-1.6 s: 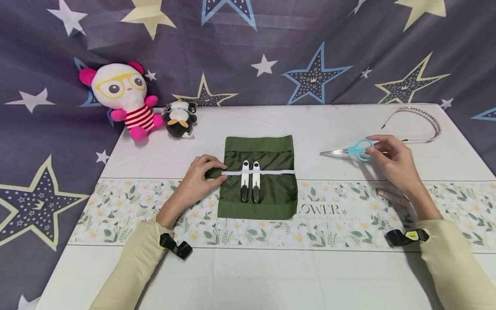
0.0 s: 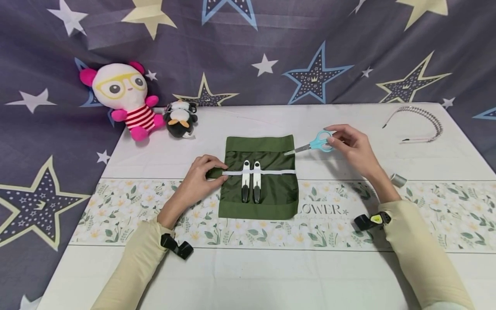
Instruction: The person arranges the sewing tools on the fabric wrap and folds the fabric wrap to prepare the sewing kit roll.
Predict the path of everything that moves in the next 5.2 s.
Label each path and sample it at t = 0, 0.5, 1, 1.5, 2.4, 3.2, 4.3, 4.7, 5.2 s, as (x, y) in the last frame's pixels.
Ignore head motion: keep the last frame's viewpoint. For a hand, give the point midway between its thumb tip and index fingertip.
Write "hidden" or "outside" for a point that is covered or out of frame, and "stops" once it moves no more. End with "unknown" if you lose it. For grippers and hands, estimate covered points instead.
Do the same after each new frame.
blue-handled scissors: (312, 146) (297, 152) (290, 155) (289, 154) (279, 157) (275, 161) (272, 168) stops
right hand: (322, 134) (307, 137) (296, 137) (292, 136) (280, 140) (272, 141) (265, 150) (265, 152) (265, 154)

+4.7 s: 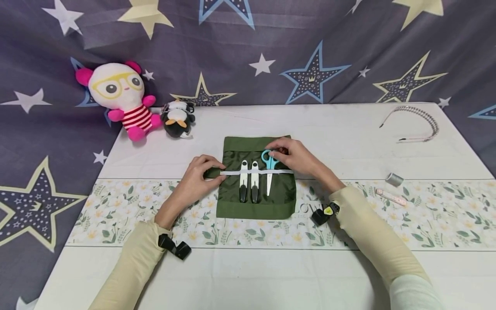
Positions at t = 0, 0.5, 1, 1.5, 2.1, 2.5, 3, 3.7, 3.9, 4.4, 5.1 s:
right hand: (263, 152) (262, 153) (262, 153) (276, 147) (328, 147) (355, 154) (385, 169) (393, 194) (394, 199) (395, 201) (389, 194)

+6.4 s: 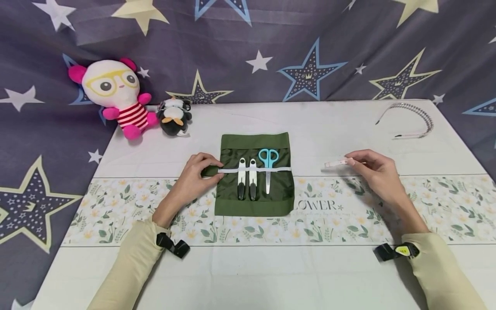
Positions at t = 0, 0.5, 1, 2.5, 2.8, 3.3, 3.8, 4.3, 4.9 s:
slim pale pink sewing tool: (338, 163) (323, 156) (311, 151) (280, 143) (271, 141) (258, 141) (245, 140) (238, 144) (234, 151)
right hand: (342, 160) (326, 152) (314, 146) (281, 137) (273, 135) (260, 133) (247, 132) (239, 135) (232, 143)

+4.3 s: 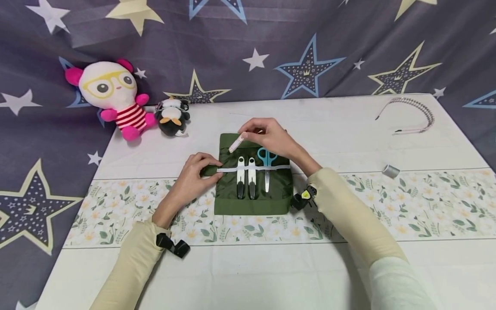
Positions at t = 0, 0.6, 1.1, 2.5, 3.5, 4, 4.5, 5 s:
slim pale pink sewing tool: (236, 143) (232, 150) (229, 157) (227, 160) (225, 163) (225, 164) stops
right hand: (237, 134) (230, 142) (225, 149) (223, 149) (219, 153) (219, 155) (219, 156) (218, 159)

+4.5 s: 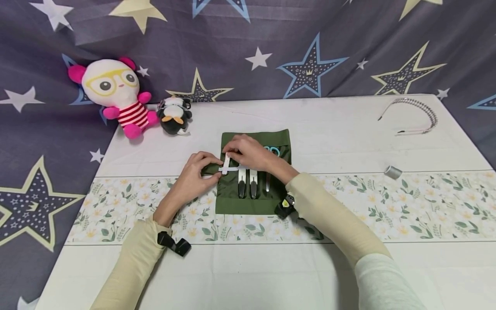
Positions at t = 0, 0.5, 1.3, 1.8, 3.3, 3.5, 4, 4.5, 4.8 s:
gray thread spool: (393, 172) (393, 172) (393, 172) (393, 172) (393, 172) (393, 172) (393, 172) (394, 172) (381, 167)
right hand: (220, 154) (219, 158) (219, 159) (220, 157) (335, 142) (355, 146) (389, 160) (389, 172) (378, 167)

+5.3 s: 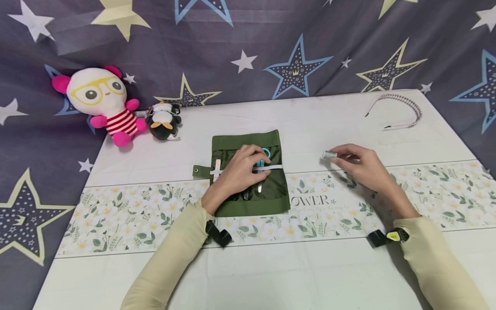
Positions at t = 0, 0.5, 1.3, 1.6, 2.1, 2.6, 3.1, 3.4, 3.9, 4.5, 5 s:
gray thread spool: (329, 155) (298, 156) (278, 157) (277, 157) (275, 158) (275, 160) stops
right hand: (326, 156) (295, 156) (275, 156) (274, 155) (270, 154) stops

